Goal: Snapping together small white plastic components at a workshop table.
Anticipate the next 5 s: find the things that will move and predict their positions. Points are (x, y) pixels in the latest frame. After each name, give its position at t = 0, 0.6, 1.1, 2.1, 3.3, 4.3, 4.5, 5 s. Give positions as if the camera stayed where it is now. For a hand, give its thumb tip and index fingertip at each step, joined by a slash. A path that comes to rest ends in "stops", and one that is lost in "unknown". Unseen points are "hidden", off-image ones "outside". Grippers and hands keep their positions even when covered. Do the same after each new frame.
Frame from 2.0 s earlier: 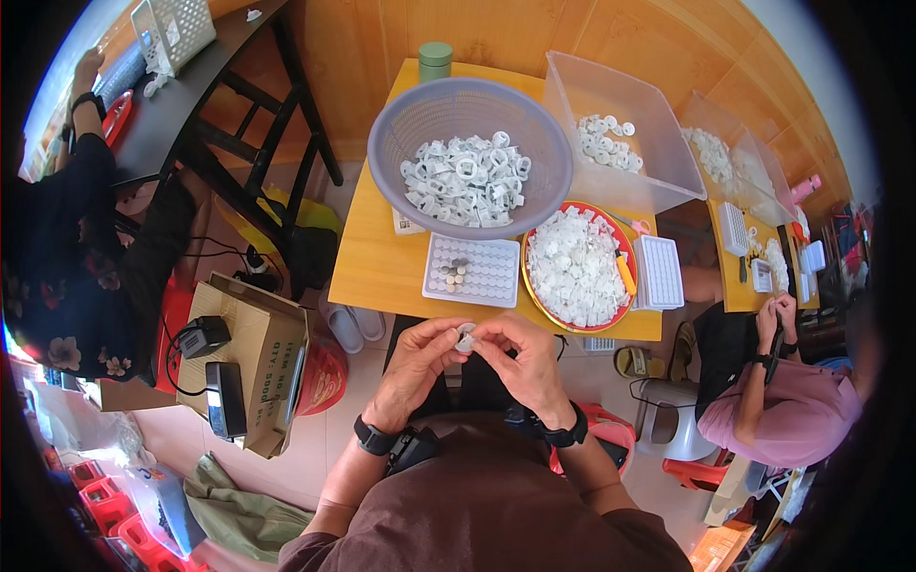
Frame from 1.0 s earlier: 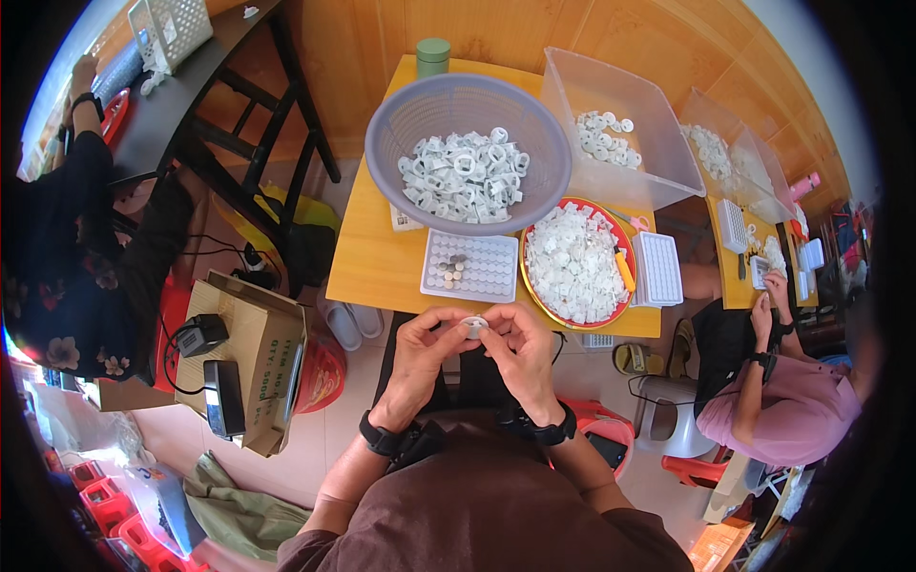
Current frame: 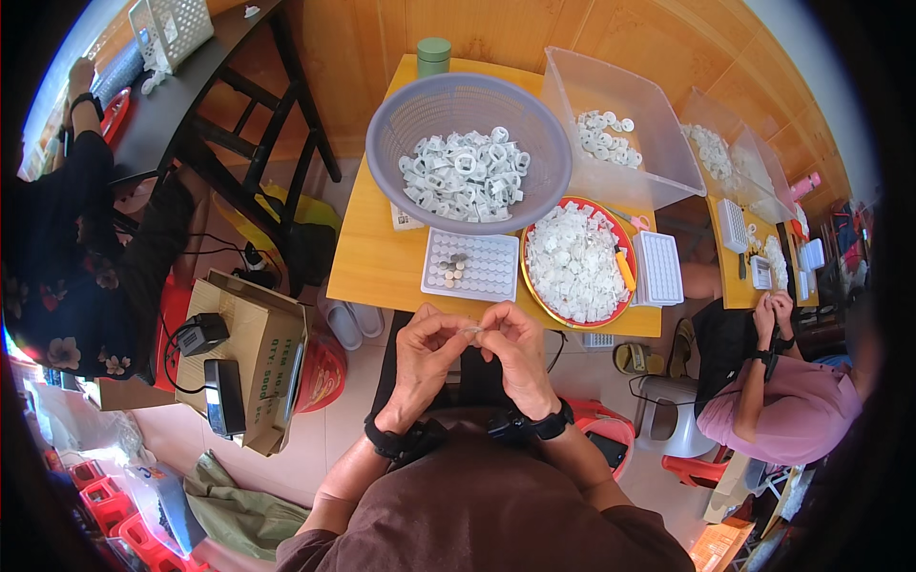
round white plastic light housing: (474, 333) (470, 326) (472, 326) (474, 305) hidden hidden hidden hidden
left hand: (471, 334)/(474, 324) (460, 326)/(463, 315) (467, 337)/(470, 313) (463, 319)/(466, 295) (457, 335)/(464, 321) (195, 392)/(200, 365) (184, 398)/(189, 368) (416, 378)/(408, 334)
right hand: (477, 331)/(482, 328) (476, 331)/(474, 314) (487, 329)/(484, 313) (483, 317)/(489, 311) (578, 249)/(571, 237) (515, 358)/(524, 352) (535, 380)/(547, 374) (508, 379)/(512, 370)

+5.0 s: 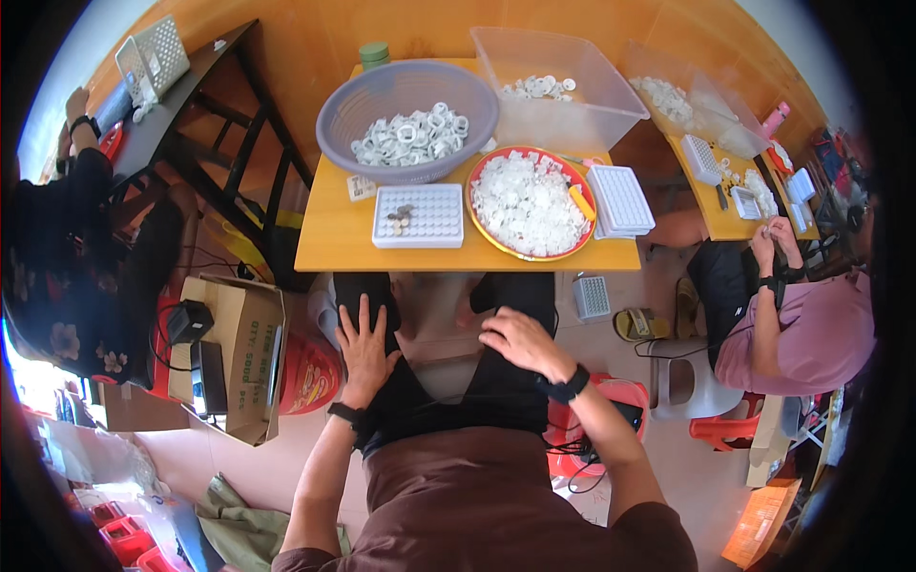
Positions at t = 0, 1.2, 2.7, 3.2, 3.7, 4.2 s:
left hand: (395, 355)/(379, 308) (435, 327)/(432, 317) (336, 319)/(346, 308) (192, 416)/(202, 397) (171, 427)/(182, 413) (163, 439)/(174, 426)
right hand: (484, 338)/(488, 330) (456, 348)/(453, 340) (456, 347)/(452, 343) (523, 283)/(521, 265) (519, 281)/(513, 249) (516, 283)/(513, 248)

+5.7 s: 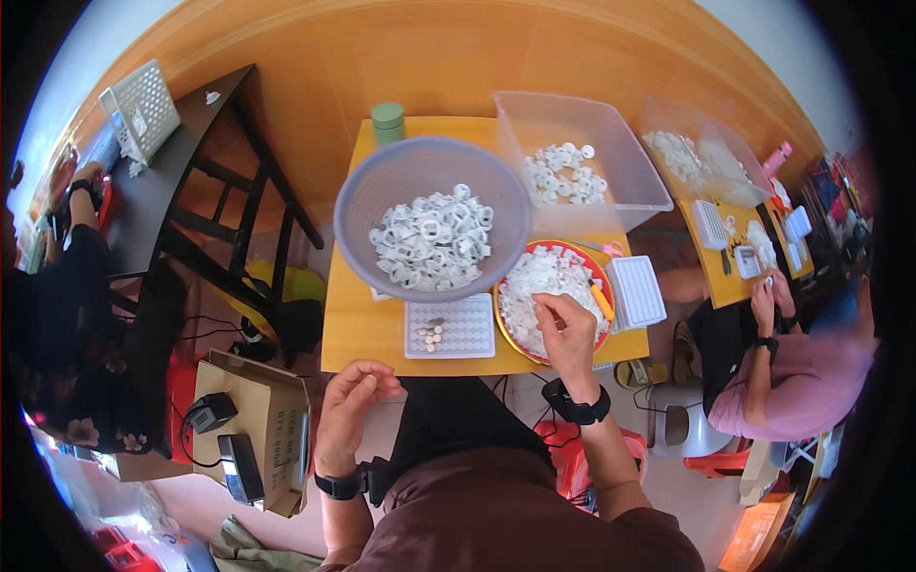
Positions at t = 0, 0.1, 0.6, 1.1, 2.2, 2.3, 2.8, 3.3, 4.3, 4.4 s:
round white plastic light housing: hidden hidden hidden (431, 247) (417, 381) (415, 378) (422, 368) (435, 369) hidden hidden
silver button battery: hidden hidden hidden hidden hidden hidden (443, 341) (434, 366) hidden hidden
left hand: (370, 375)/(382, 370) (367, 371)/(374, 350) (379, 341)/(385, 320) (381, 348)/(392, 338) (403, 379)/(412, 370) (399, 376)/(409, 366) (407, 365)/(418, 356) (423, 366)/(429, 355) unknown
right hand: (540, 308)/(538, 300) (509, 293)/(505, 283) (446, 267)/(434, 265) (441, 258)/(444, 260) (452, 324)/(448, 317) (449, 326)/(443, 318) (454, 346)/(451, 337) (447, 369)/(441, 363) (455, 336)/(452, 328) (453, 335)/(450, 326)

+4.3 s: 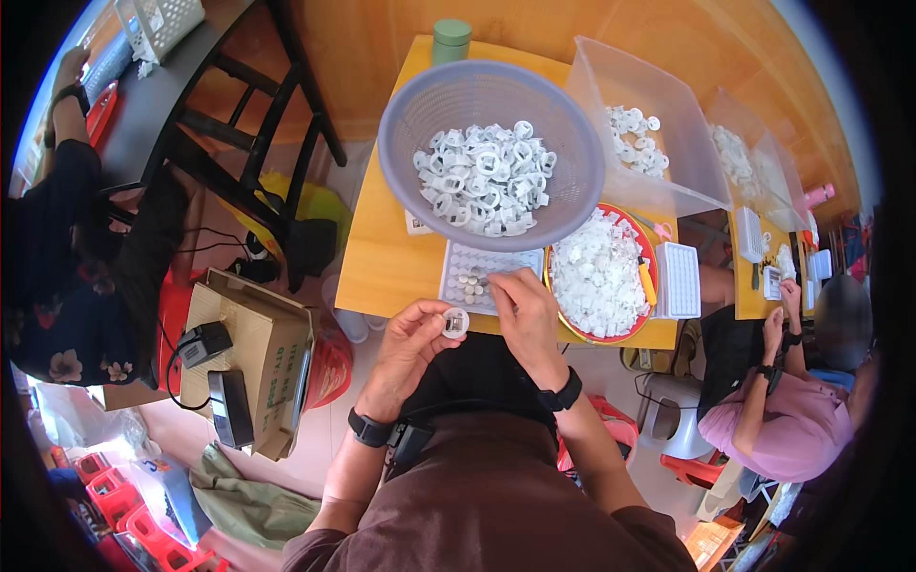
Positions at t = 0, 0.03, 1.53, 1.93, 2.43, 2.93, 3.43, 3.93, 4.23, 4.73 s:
round white plastic light housing: hidden hidden (463, 323) (469, 324) (479, 321) (486, 320) (481, 324) (484, 317) stops
silver button battery: (484, 282) (484, 282) hidden (468, 323) (479, 319) (487, 320) hidden hidden hidden hidden
right hand: (498, 289)/(496, 280) (496, 288)/(494, 278) (479, 331)/(471, 316) (482, 325)/(480, 316) (485, 322)/(486, 314) (495, 317)/(499, 306) (493, 319)/(493, 306) (487, 337)/(492, 305) (492, 333)/(492, 304) (489, 329)/(487, 308)

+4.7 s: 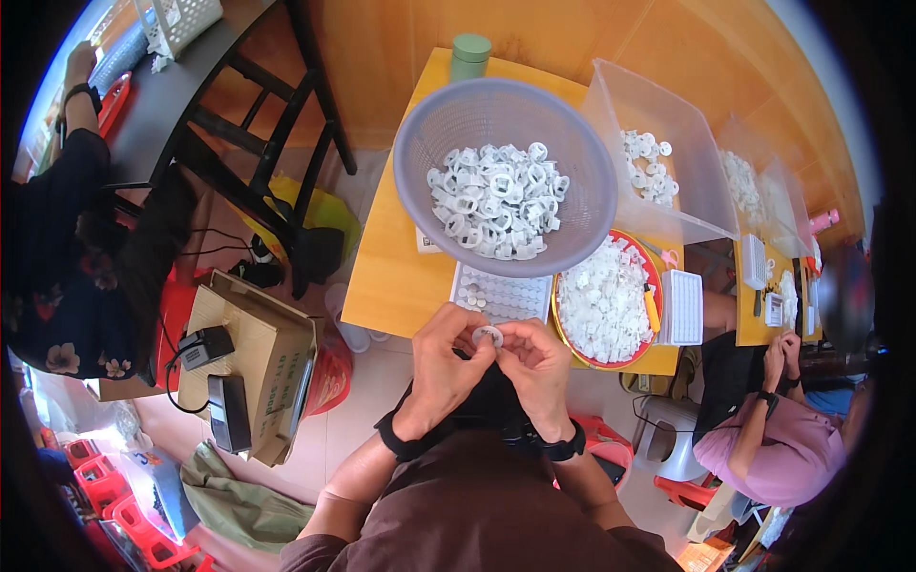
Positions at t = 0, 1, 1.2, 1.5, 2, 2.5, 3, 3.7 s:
left hand: (486, 336)/(486, 325) (485, 336)/(485, 327) (486, 336)/(485, 327) (484, 338)/(483, 330) (487, 340)/(485, 322) (472, 359)/(479, 322) (477, 356)/(485, 325) (480, 356)/(490, 330)
right hand: (495, 350)/(494, 330) (493, 347)/(493, 330) (491, 347)/(492, 330) (491, 349)/(491, 330) (496, 340)/(494, 327) (557, 332)/(558, 325) (599, 320)/(601, 308) (615, 309)/(612, 313)

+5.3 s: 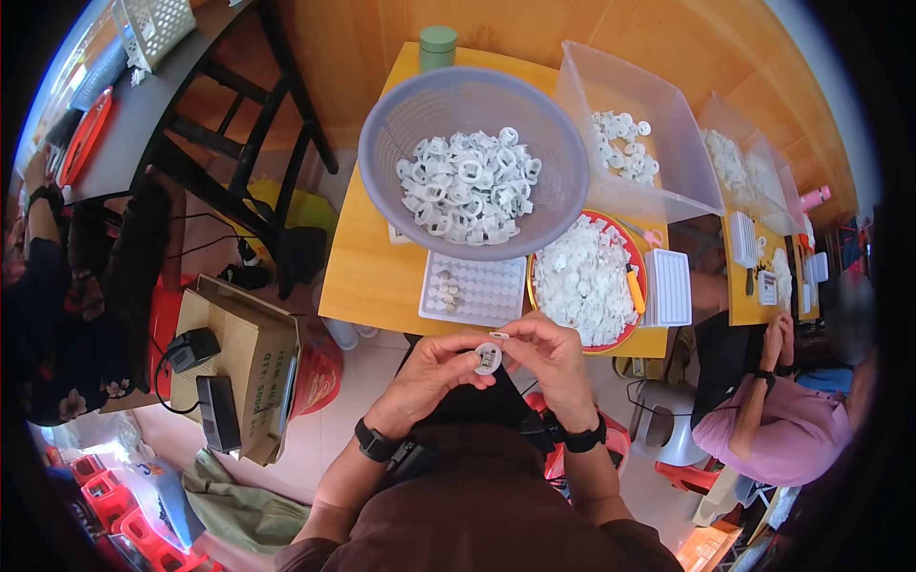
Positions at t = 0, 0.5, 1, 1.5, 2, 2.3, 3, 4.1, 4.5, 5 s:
round white plastic light housing: (487, 357) (476, 355) (480, 356) (480, 357) (481, 344) (483, 344) (477, 349) (478, 341) (480, 341) (479, 334)
small white plastic battery cover: (498, 336) (483, 358) (484, 355) (480, 357) (481, 344) (483, 342) (477, 347) (478, 341) (480, 341) (479, 334)
left hand: (473, 355)/(493, 343) (462, 347)/(482, 337) (465, 345)/(484, 337) (466, 344)/(488, 337) (474, 344)/(485, 330) (478, 344)/(488, 332) (474, 350)/(478, 336) (469, 353)/(477, 323) (471, 351)/(475, 325) (467, 343)/(469, 320)
right hand: (505, 344)/(500, 334) (498, 358)/(492, 348) (498, 359)/(495, 347) (495, 359)/(488, 343) (497, 350)/(501, 337) (491, 345)/(496, 335) stops

